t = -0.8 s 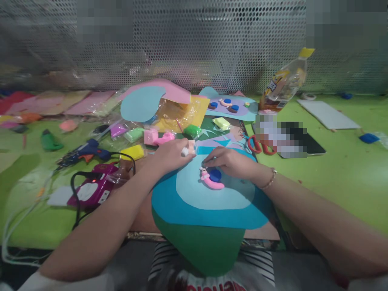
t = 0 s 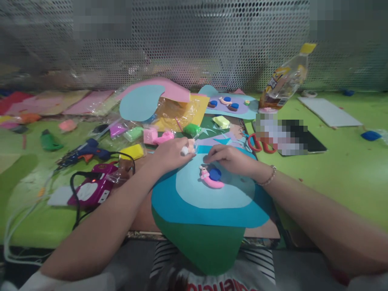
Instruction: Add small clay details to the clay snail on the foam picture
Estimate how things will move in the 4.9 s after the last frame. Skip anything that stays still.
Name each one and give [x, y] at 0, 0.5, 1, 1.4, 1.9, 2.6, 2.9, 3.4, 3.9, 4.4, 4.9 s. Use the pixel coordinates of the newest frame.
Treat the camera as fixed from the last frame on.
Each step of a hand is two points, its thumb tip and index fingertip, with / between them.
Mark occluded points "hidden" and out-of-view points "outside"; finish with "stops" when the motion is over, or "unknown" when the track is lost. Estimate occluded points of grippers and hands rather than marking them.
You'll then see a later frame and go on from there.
white clay lump: [185, 150] [184, 150] [168, 149] stops
left hand: [195, 154]/[187, 150] [193, 151]/[188, 144] [199, 164]/[200, 151] [198, 163]/[201, 153] [198, 163]/[200, 153] [194, 166]/[200, 170] [192, 166]/[200, 168] [190, 168]/[202, 172] [202, 167]/[203, 169] [201, 167]/[202, 170] [195, 170]/[203, 170]
right hand: [217, 158]/[203, 166] [204, 165]/[200, 161] [207, 166]/[201, 163] [207, 166]/[202, 163] [207, 165]/[202, 163] [214, 165]/[204, 171] [213, 162]/[204, 169] stops

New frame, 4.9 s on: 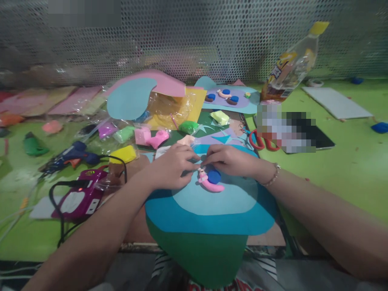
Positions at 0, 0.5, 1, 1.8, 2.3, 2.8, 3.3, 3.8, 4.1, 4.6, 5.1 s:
light pink clay packet: [142, 136] [142, 136] [138, 133] hidden hidden [153, 140] [155, 128] [187, 147] [188, 148] [193, 155] [194, 163]
left hand: [193, 172]/[201, 172] [191, 167]/[197, 165] [161, 136]/[170, 136] [151, 134]/[155, 125] [164, 133]/[171, 129] [143, 131]/[143, 122] [157, 132]/[149, 114] [194, 152]/[193, 131] [197, 155]/[194, 135] [200, 162]/[200, 143] [205, 172]/[205, 152]
right hand: [212, 162]/[201, 169] [213, 162]/[201, 168] [212, 163]/[200, 172] [215, 162]/[203, 169] [215, 162]/[202, 169] [216, 163]/[203, 169] [214, 158]/[201, 163] [209, 155]/[192, 143] [210, 155]/[195, 147] [205, 152]/[202, 153] [202, 162]/[204, 172]

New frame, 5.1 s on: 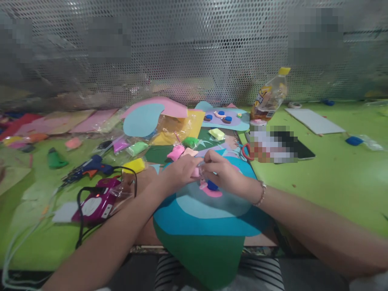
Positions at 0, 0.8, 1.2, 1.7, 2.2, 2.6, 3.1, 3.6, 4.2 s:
light pink clay packet: [196, 171] [194, 165] [195, 168] [196, 168] [195, 167] [196, 170] [194, 165] [192, 161] [182, 154]
left hand: [205, 178]/[205, 162] [201, 174]/[195, 162] [203, 175]/[198, 164] [202, 175]/[198, 163] [203, 176]/[198, 163] [204, 178]/[200, 166] [202, 174]/[197, 163] [195, 168]/[191, 160] [185, 159]/[179, 154]
right hand: [203, 169]/[204, 178] [206, 166]/[198, 165] [203, 168]/[201, 167] [205, 167]/[201, 167] [206, 165]/[207, 168] [205, 170]/[206, 179] [210, 154]/[211, 161] [206, 159]/[203, 156] [202, 165]/[202, 167]

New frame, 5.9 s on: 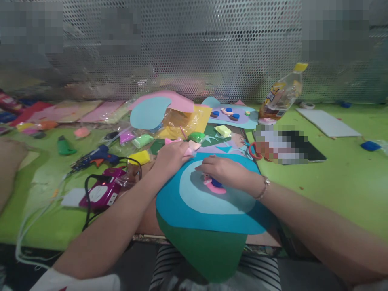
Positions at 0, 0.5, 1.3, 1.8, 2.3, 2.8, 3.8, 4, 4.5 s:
light pink clay packet: [189, 151] [188, 151] [188, 151] [188, 150] [193, 152] [199, 161] [199, 160] [198, 158] [195, 153]
left hand: [192, 156]/[186, 151] [193, 156]/[186, 152] [192, 156]/[186, 151] [193, 156]/[186, 150] [200, 157]/[191, 153] [206, 166]/[200, 161] [204, 166]/[197, 159] [202, 163]/[195, 156] [198, 159]/[192, 151]
right hand: [206, 175]/[199, 174] [214, 170]/[201, 171] [210, 172]/[205, 176] [208, 174]/[205, 177] [216, 159]/[204, 158] [208, 162]/[203, 162] [210, 157]/[211, 162] [212, 151]/[211, 156] [209, 158]/[209, 157]

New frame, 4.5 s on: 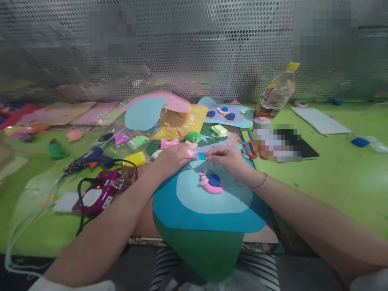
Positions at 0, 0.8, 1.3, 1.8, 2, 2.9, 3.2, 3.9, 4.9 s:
light pink clay packet: [192, 154] [195, 161] [192, 155] stops
left hand: [195, 159]/[189, 151] [202, 167]/[195, 161] [197, 160]/[190, 156] [197, 161]/[190, 155] [196, 161]/[190, 154] [195, 161]/[191, 153] [196, 160]/[192, 152] [196, 161]/[192, 152] [195, 161]/[189, 154]
right hand: [206, 158]/[206, 157] [205, 159]/[202, 163] [210, 151]/[211, 155] [206, 156]/[210, 157] [206, 158]/[211, 159] [208, 170]/[202, 172] [208, 170]/[200, 173] [219, 168]/[204, 173] [213, 170]/[207, 177]

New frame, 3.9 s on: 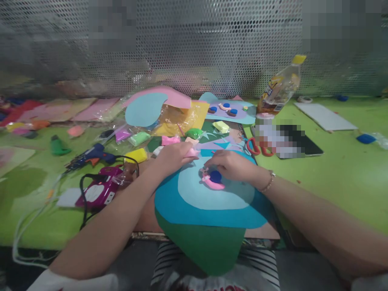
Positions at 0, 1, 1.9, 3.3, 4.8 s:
light pink clay packet: [192, 152] [192, 152] [190, 152] [186, 149] [166, 133]
right hand: [220, 165]/[205, 170] [214, 167]/[208, 174] [207, 167]/[205, 170] [213, 165]/[202, 173] [209, 162]/[199, 163]

